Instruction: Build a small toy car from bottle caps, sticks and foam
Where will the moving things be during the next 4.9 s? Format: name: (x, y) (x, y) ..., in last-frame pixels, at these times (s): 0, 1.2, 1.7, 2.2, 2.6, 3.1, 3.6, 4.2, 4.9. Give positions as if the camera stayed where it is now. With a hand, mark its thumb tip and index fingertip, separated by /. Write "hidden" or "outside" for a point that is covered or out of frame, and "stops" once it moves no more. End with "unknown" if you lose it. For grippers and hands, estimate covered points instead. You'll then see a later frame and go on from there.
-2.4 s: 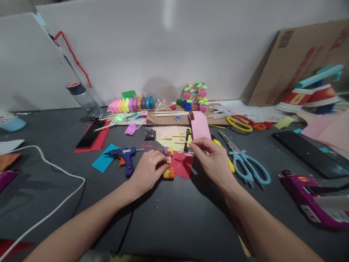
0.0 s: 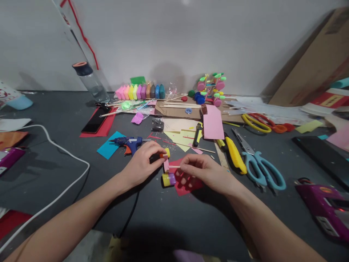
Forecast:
short wooden stick with pink tips: (174, 167) (166, 155) (167, 154) (166, 154) (166, 154) (165, 154) (165, 159) (146, 171) (136, 147)
left hand: (166, 157)/(167, 156) (161, 156)/(162, 155) (161, 155)/(162, 155) (160, 154)/(162, 154) (160, 155)/(160, 155) (160, 154)/(160, 156) (160, 161)/(163, 164) (133, 202)/(152, 164) (135, 160)/(143, 139)
right hand: (177, 164)/(180, 172) (170, 156)/(168, 154) (169, 155)/(167, 154) (170, 155)/(168, 155) (169, 155)/(167, 155) (170, 155)/(168, 155) (172, 161)/(165, 156) (149, 162)/(149, 164) (150, 146)/(128, 137)

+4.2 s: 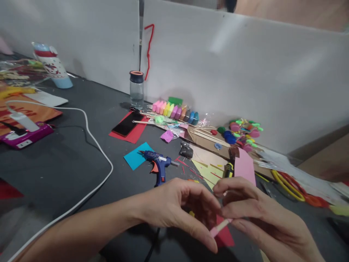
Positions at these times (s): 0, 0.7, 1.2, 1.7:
short wooden stick with pink tips: (221, 227) (199, 186) (215, 234) (198, 231)
blue hot glue gun: (158, 161) (158, 161) (171, 155) (184, 149)
left hand: outside/(221, 217) (212, 210)/(206, 179) (222, 256)/(226, 222) (208, 236)/(211, 220)
right hand: (226, 216)/(220, 217) (209, 187)/(192, 171) unknown

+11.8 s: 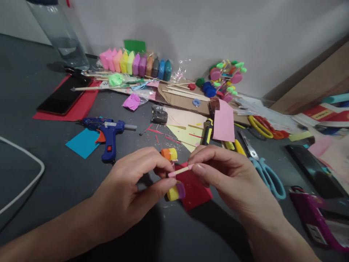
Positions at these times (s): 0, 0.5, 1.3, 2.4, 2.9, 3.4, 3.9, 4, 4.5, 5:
short wooden stick with pink tips: (181, 171) (182, 166) (175, 160) (175, 160) (174, 160) (176, 159) (177, 160) (177, 159) (178, 159) (174, 163)
left hand: (170, 175)/(173, 178) (168, 168)/(173, 167) (163, 161)/(166, 164) (164, 161)/(166, 165) (165, 161)/(168, 164) (167, 160)/(170, 165) (169, 160)/(171, 165) (169, 160)/(172, 166) (170, 161)/(172, 165) (172, 165)/(174, 161)
right hand: (188, 164)/(189, 171) (187, 161)/(188, 164) (182, 158)/(181, 165) (179, 158)/(181, 166) (178, 157)/(180, 166) (181, 155)/(183, 165) (181, 154)/(183, 164) (182, 155)/(184, 165) (181, 155)/(185, 166) (179, 157)/(182, 166)

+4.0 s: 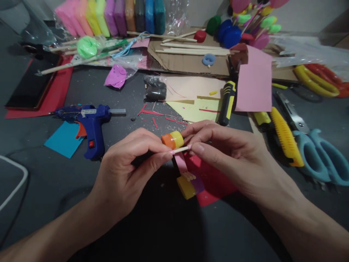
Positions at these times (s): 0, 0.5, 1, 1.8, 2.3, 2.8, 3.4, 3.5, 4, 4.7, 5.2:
toy car chassis with bottle-cap wheels: (181, 163) (182, 164) (181, 169) stops
short wooden stick with pink tips: (181, 150) (182, 150) (177, 155) (175, 156) (175, 156) stops
left hand: (169, 152)/(173, 159) (171, 153)/(174, 159) (176, 156)/(177, 151) (172, 155)/(175, 158) (174, 155)/(176, 158) (172, 155)/(176, 158) (169, 158)/(173, 154) (167, 159)/(172, 154) (161, 161)/(165, 165) (162, 156)/(166, 167) (162, 157)/(166, 166)
right hand: (187, 143)/(192, 158) (187, 142)/(194, 158) (184, 146)/(189, 159) (184, 148)/(186, 158) (184, 148)/(188, 160) (183, 149)/(187, 160) (185, 151)/(185, 155) (185, 151)/(185, 156) (187, 148)/(187, 158) (185, 147)/(188, 162) (186, 146)/(186, 158)

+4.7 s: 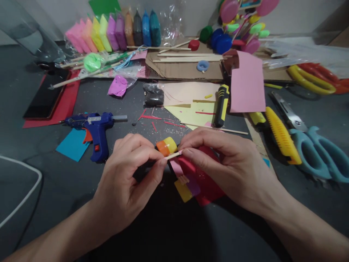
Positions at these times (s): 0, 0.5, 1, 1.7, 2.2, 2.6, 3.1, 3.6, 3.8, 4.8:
left hand: (160, 157)/(163, 167) (159, 157)/(163, 166) (159, 160)/(165, 155) (166, 153)/(167, 156) (164, 153)/(168, 156) (165, 153)/(169, 156) (165, 152)/(169, 156) (165, 153)/(169, 156) (166, 153)/(169, 155) (159, 156)/(162, 162)
right hand: (180, 148)/(183, 161) (180, 147)/(181, 158) (181, 150)/(179, 149) (181, 150)/(180, 157) (181, 152)/(180, 158) (183, 154)/(180, 158) (182, 153)/(180, 156) (184, 152)/(180, 159) (183, 153)/(180, 160) (183, 153)/(179, 151)

